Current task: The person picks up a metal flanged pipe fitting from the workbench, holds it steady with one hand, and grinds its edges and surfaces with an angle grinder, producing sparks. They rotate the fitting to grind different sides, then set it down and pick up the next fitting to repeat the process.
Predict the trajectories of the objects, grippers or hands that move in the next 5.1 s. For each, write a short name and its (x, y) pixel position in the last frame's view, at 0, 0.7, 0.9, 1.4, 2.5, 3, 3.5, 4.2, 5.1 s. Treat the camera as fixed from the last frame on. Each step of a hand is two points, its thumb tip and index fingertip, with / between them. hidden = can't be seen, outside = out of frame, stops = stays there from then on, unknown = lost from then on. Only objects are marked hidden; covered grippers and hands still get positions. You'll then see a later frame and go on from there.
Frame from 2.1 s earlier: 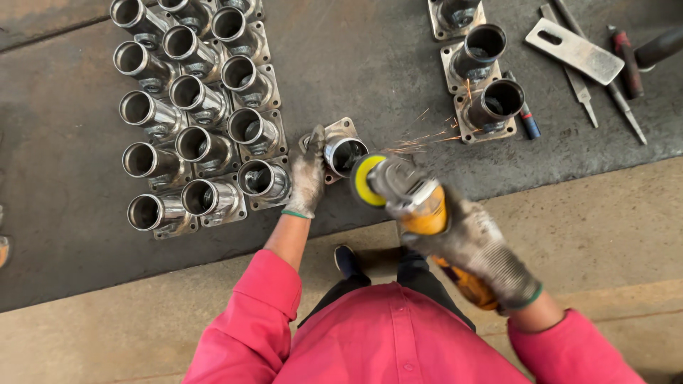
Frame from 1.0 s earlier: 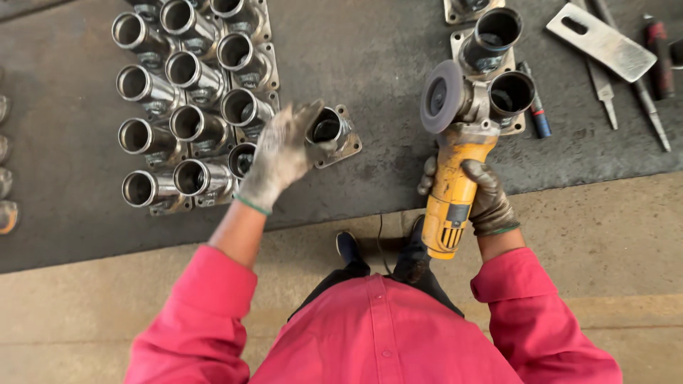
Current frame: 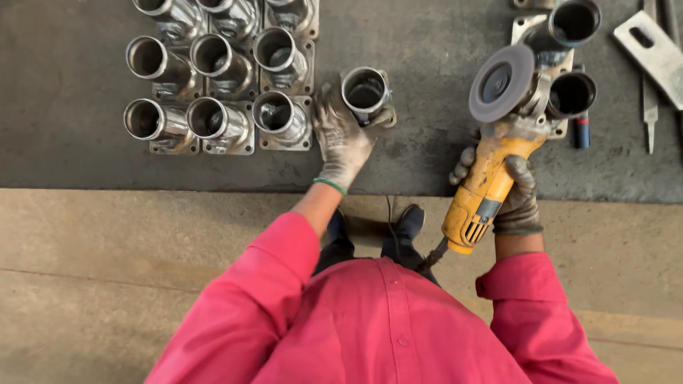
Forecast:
yellow angle grinder: (502, 151) (496, 150) (495, 151) (493, 154) (445, 90) (436, 101) (440, 179) (443, 121) (467, 97)
steel flanged pipe fitting: (366, 97) (365, 93) (375, 110) stops
left hand: (391, 124)/(336, 79) (379, 116)/(337, 73) (360, 130)/(371, 71) (394, 135)/(351, 83) (376, 142)/(357, 83) (375, 142)/(358, 85) (360, 115)/(352, 82) (384, 138)/(361, 75) (361, 129)/(337, 89)
right hand: (516, 161)/(480, 134) (511, 160)/(476, 131) (508, 160)/(473, 136) (504, 161)/(473, 135) (440, 120)/(485, 70) (425, 140)/(471, 87) (431, 203)/(451, 163) (445, 161)/(477, 122) (443, 99)/(459, 65)

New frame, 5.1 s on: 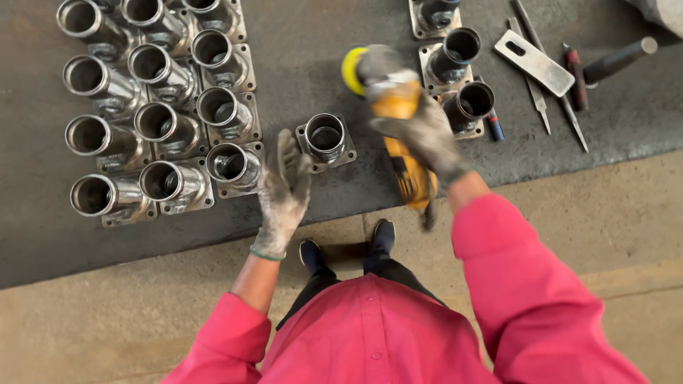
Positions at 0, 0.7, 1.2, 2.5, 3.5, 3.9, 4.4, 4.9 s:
yellow angle grinder: (396, 117) (434, 146) (432, 145) (433, 145) (432, 149) (430, 150) (434, 154) (433, 162)
steel flanged pipe fitting: (326, 140) (316, 157) (319, 164) (315, 168) (307, 94) (306, 83) outside outside
left hand: (313, 161)/(284, 130) (293, 135)/(312, 140) (287, 132)/(305, 134) (307, 149)/(324, 128) (300, 110)/(321, 73) (331, 88)/(316, 40) outside outside
right hand: (377, 122)/(383, 92) (447, 144)/(415, 132) (443, 146)/(411, 132) (443, 147)/(412, 133) (443, 155)/(414, 133) (442, 153)/(409, 134) (445, 157)/(414, 139) (445, 167)/(420, 149)

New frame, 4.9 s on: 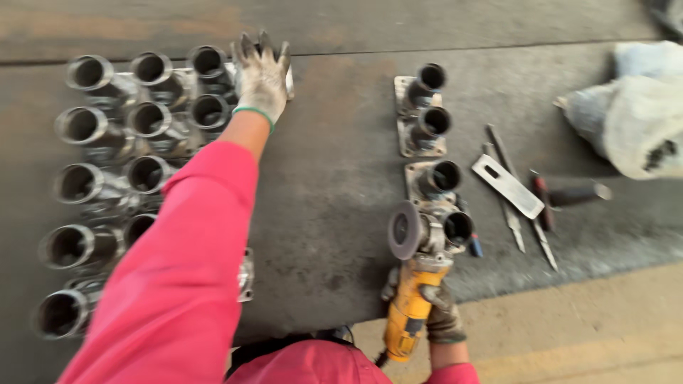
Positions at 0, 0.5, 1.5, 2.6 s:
yellow angle grinder: (416, 281) (535, 348) (462, 265) (459, 267)
steel flanged pipe fitting: (456, 229) (449, 232) (349, 250) (352, 261)
left hand: (258, 31)/(268, 15) (453, 253)/(433, 204) (348, 270)/(347, 223) (328, 286)/(324, 239)
right hand: (428, 292)/(404, 262) (555, 370)/(520, 310) (477, 275)/(441, 242) (475, 279)/(439, 246)

